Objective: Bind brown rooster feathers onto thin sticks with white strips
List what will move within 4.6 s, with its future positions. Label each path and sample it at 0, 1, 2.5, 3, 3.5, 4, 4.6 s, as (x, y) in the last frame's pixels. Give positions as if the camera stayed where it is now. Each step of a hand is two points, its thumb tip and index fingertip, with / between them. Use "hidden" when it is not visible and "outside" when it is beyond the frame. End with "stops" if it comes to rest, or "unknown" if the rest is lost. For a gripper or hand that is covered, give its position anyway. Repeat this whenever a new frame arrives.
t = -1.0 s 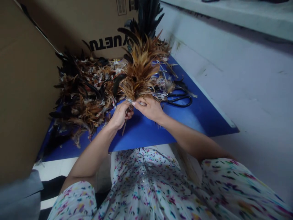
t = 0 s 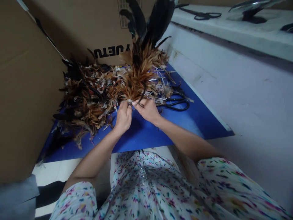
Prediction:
brown and black feather bundle on a stick: (142, 61) (145, 58) (156, 64) (155, 64) (154, 64) (148, 68) (148, 69)
right hand: (133, 102)/(134, 109) (131, 101)/(135, 108) (133, 98)/(135, 102) (133, 98)/(138, 103) (133, 100)/(138, 104) (131, 101)/(136, 107) (131, 99)/(139, 107)

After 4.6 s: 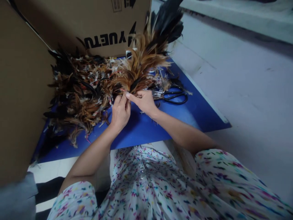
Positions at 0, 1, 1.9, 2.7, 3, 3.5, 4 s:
brown and black feather bundle on a stick: (144, 60) (135, 61) (126, 70) (125, 83) (125, 83) (127, 83) (128, 84)
right hand: (126, 94)/(136, 102) (126, 94)/(134, 101) (129, 96)/(131, 102) (130, 100)/(131, 105) (130, 101)/(132, 105) (133, 102)/(137, 106) (135, 103)/(139, 106)

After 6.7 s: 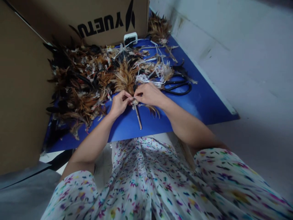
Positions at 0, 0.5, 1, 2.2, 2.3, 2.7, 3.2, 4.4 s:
left hand: (134, 99)/(130, 98) (135, 99)/(129, 99) (131, 100)/(131, 101) (132, 103)/(132, 104) (132, 103)/(132, 104) (130, 103)/(132, 104) (130, 103)/(132, 104) (129, 101)/(130, 101)

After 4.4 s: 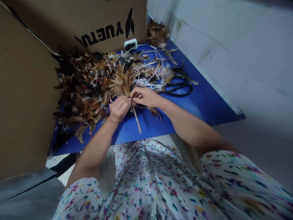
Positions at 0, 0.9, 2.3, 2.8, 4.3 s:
left hand: (130, 104)/(132, 104) (130, 104)/(132, 104) (130, 104)/(132, 104) (129, 103)/(131, 102) (125, 98)/(127, 97)

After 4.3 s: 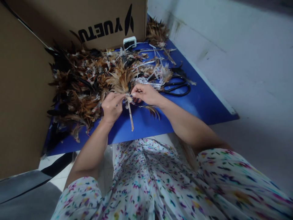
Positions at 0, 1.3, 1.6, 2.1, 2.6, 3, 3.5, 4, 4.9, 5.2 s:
left hand: (124, 97)/(126, 96) (130, 99)/(127, 101) (130, 99)/(126, 100) (132, 102)/(127, 101) (132, 102)/(129, 101) (127, 103)/(130, 103) (130, 102)/(128, 102) (130, 102)/(126, 102) (126, 102)/(126, 103) (125, 102)/(126, 103)
right hand: (133, 95)/(132, 95) (135, 98)/(134, 100) (135, 99)/(133, 100) (133, 101)/(133, 102) (132, 101)/(132, 102) (130, 102)/(131, 103) (131, 100)/(127, 101) (132, 101)/(129, 103) (131, 100)/(127, 100) (131, 100)/(127, 100)

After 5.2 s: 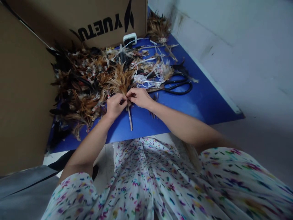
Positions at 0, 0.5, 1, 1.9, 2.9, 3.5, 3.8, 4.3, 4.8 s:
brown and black feather bundle on a stick: (121, 78) (121, 79) (121, 78) (122, 79) (122, 79) (122, 79) (122, 79) (121, 78) (122, 65)
left hand: (125, 101)/(126, 102) (125, 100)/(125, 103) (125, 99)/(125, 102) (124, 98)/(124, 100) (124, 100)/(127, 100) (123, 101)/(127, 101) (123, 102)/(127, 102) (123, 103)/(128, 103) (116, 94)/(117, 91)
right hand: (131, 99)/(127, 98) (129, 98)/(126, 98) (129, 98)/(126, 98) (130, 98)/(126, 98) (131, 99)/(128, 100) (132, 99)/(130, 101) (132, 100)/(130, 101) (125, 95)/(128, 90) (125, 86)/(128, 87)

